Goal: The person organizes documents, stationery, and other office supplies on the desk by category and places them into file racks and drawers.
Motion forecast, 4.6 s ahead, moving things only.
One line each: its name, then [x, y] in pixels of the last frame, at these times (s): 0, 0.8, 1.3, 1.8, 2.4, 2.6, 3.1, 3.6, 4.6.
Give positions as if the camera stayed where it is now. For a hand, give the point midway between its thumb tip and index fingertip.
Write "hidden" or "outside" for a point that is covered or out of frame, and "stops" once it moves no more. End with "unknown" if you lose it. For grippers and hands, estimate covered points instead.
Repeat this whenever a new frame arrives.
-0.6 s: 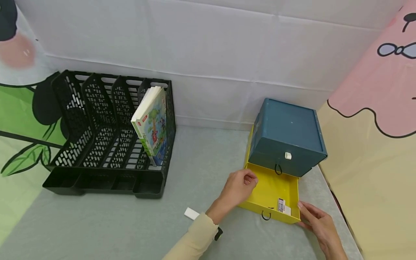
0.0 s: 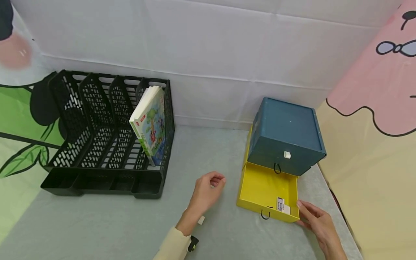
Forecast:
white rectangular eraser: [201, 220] [201, 220] [195, 215] [196, 215] [197, 214] [199, 213] [203, 208] [212, 197] [241, 185]
left hand: [219, 180] [186, 193] [185, 208] [185, 210] [187, 208] [190, 205] [197, 200] [206, 189] [234, 175]

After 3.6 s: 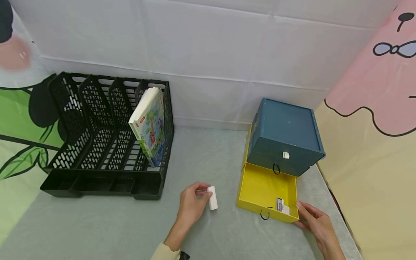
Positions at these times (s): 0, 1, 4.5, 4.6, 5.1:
white rectangular eraser: [212, 198] [240, 185] [273, 203] stops
left hand: [205, 189] [233, 176] [270, 196] [269, 193] [269, 181]

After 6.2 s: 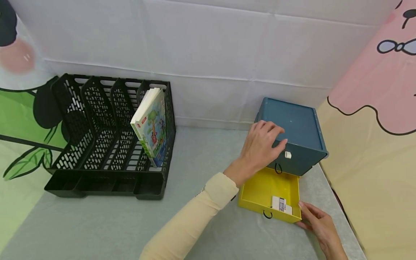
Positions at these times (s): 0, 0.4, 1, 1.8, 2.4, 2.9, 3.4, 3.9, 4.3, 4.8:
yellow drawer with black loop handle: [270, 194] [270, 194] [270, 194] [270, 194] [270, 193] [271, 190] [273, 182] [275, 177] stops
left hand: [278, 138] [277, 141] [273, 141] stops
right hand: [291, 201] [291, 202] [295, 202] [265, 217] [263, 217] [263, 210] [264, 194] [264, 181] [264, 177] [266, 178]

